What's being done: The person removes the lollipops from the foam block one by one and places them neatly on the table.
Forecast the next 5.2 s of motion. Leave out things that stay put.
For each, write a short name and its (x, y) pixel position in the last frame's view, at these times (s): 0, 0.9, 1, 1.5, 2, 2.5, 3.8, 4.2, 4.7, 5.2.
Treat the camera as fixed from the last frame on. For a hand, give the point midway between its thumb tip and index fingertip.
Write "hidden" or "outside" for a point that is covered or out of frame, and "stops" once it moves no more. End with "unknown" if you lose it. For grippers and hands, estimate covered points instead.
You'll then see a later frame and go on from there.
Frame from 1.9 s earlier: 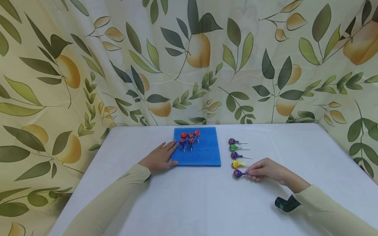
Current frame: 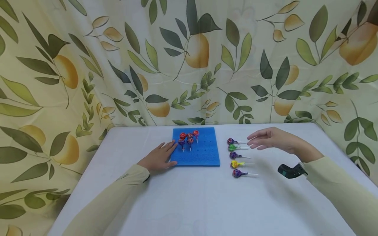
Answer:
pink wrapped lollipop: (196, 134) (196, 134) (196, 134) (196, 134) (196, 134) (198, 129) (211, 130) (222, 131) (237, 132) (251, 137)
right hand: (256, 142) (208, 131) (207, 133) (204, 137) (203, 137) (205, 133) (223, 130) (233, 128) (250, 130) (263, 134)

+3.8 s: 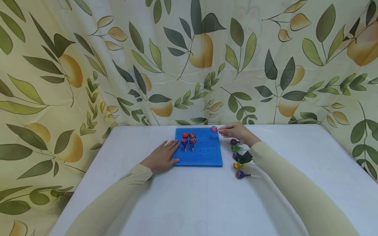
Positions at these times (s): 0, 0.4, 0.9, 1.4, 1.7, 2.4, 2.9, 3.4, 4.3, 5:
pink wrapped lollipop: (214, 130) (225, 131) (241, 133) (254, 138) (258, 140) (257, 142) stops
right hand: (226, 130) (237, 129) (253, 131) (267, 135) (271, 137) (269, 140) (271, 140) (271, 141) (283, 134) (241, 124)

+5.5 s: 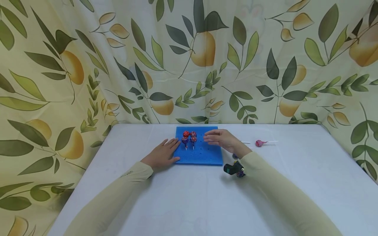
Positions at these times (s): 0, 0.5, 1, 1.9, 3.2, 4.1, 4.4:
purple and orange wrapped lollipop: (193, 140) (193, 140) (193, 142) (199, 133) (250, 141) (260, 152) (262, 151)
right hand: (213, 135) (203, 142) (200, 145) (207, 137) (263, 139) (272, 149) (274, 149)

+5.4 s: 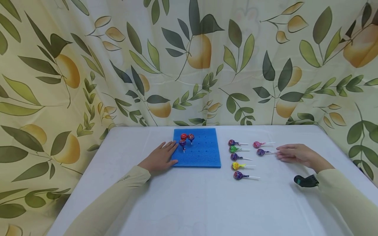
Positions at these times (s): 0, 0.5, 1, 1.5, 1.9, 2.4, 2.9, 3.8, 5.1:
purple wrapped lollipop: (182, 144) (182, 144) (182, 144) (182, 144) (182, 144) (182, 144) (182, 144) (184, 142) (192, 138)
right hand: (282, 150) (280, 143) (241, 137) (205, 143) (196, 146) (191, 148) (190, 149) (191, 147) (202, 145)

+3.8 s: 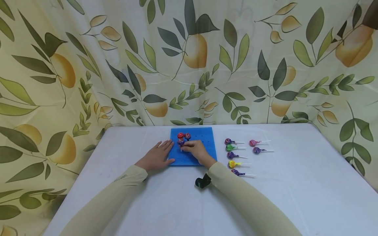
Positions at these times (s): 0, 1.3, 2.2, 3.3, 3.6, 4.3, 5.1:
purple wrapped lollipop: (181, 142) (189, 137) (238, 146) (259, 157) (258, 159) (258, 158) (261, 158)
right hand: (187, 147) (199, 144) (251, 146) (271, 157) (270, 158) (275, 160) (282, 154)

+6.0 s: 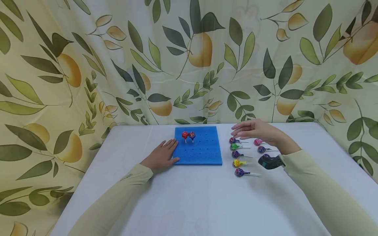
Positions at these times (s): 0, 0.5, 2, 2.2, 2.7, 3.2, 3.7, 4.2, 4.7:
right hand: (241, 133) (203, 141) (191, 140) (191, 140) (191, 139) (191, 139) (190, 139) (188, 144) (188, 145)

